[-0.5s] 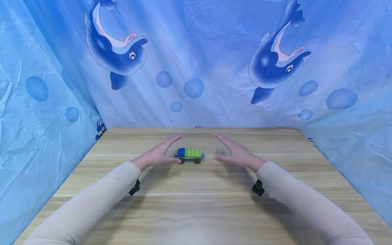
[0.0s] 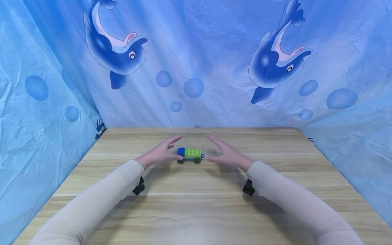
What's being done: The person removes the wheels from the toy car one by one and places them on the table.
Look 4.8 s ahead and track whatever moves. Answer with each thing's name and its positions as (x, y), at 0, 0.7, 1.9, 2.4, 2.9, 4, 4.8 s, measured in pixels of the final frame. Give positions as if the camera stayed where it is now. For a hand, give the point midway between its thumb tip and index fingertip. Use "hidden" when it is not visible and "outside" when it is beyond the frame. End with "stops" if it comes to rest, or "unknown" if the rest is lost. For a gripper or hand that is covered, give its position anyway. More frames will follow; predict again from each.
green and blue toy car: (190, 154) (190, 154) (190, 154) (191, 153) (192, 153) (195, 145) (194, 143)
black toy wheel: (197, 161) (197, 161) (196, 161) (197, 161) (197, 161) (204, 149) (204, 141)
black toy wheel: (181, 161) (181, 161) (180, 161) (181, 161) hidden (188, 158) (191, 157)
left hand: (178, 147) (182, 151) (185, 155) (186, 156) (188, 157) (196, 146) (199, 137)
right hand: (202, 146) (195, 151) (191, 154) (191, 154) (191, 155) (196, 141) (201, 144)

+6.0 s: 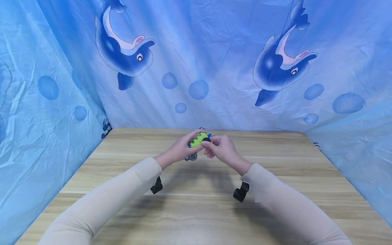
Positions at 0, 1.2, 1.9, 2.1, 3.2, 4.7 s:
green and blue toy car: (197, 143) (197, 143) (191, 142) (189, 140) (189, 137) (192, 140)
black toy wheel: (206, 142) (208, 140) (206, 146) (203, 152) (192, 179) (189, 183)
black toy wheel: (193, 157) (194, 156) (188, 155) (186, 153) (187, 148) (190, 150)
left hand: (201, 138) (201, 138) (194, 137) (192, 136) (189, 131) (191, 135)
right hand: (199, 146) (204, 143) (204, 150) (202, 154) (189, 178) (189, 166)

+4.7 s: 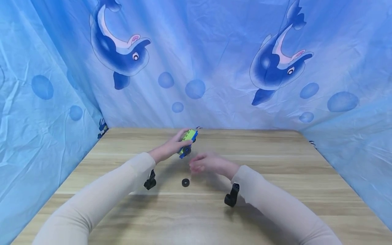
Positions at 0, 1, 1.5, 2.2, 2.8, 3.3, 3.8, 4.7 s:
black toy wheel: (187, 150) (191, 148) (192, 147) (191, 146) (194, 146) (200, 153) (200, 171) (200, 183)
right hand: (186, 166) (184, 154) (185, 153) (186, 152) (191, 145) (198, 152) (197, 171) (195, 182)

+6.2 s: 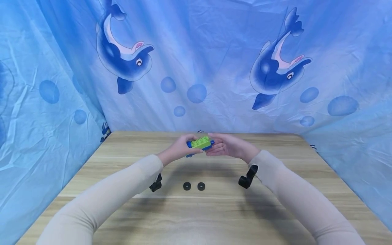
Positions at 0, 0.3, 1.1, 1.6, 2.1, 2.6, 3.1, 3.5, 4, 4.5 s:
green and blue toy car: (201, 144) (204, 144) (202, 141) (204, 136) (203, 137) (201, 138) (199, 140) (198, 142) (197, 141) (193, 141)
black toy wheel: hidden hidden hidden hidden hidden (196, 128) (200, 129) (202, 130) (205, 131) (201, 134)
black toy wheel: hidden hidden hidden hidden hidden (211, 138) (208, 144) (206, 149) (205, 149) (194, 152)
left hand: (199, 147) (202, 146) (198, 141) (199, 143) (195, 138) (193, 134) (193, 132) (194, 131) (193, 130) (195, 135)
right hand: (204, 139) (201, 141) (202, 139) (206, 134) (204, 138) (199, 144) (194, 148) (197, 142) (197, 141) (195, 144)

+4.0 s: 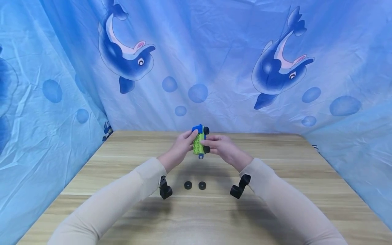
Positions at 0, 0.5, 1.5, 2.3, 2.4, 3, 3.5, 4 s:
black toy wheel: (206, 131) (203, 134) (202, 142) (205, 144) (205, 144) (206, 143) (206, 140) (212, 145)
black toy wheel: (206, 149) (196, 151) (190, 161) (193, 163) (194, 163) (196, 161) stops
left hand: (195, 130) (197, 135) (195, 144) (199, 147) (199, 147) (198, 145) stops
right hand: (199, 141) (196, 144) (195, 151) (198, 151) (198, 151) (199, 150) (205, 138) (211, 144)

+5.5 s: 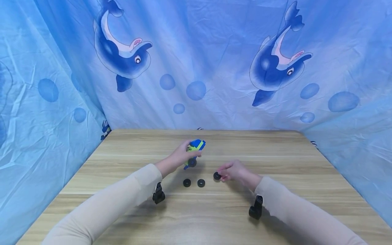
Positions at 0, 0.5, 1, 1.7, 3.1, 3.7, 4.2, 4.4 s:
green and blue toy car: (195, 150) (195, 151) (194, 152) (196, 154) (202, 149) stops
black toy wheel: (217, 176) (216, 182) stops
right hand: (215, 174) (214, 180) (213, 181) (212, 170) (196, 165) stops

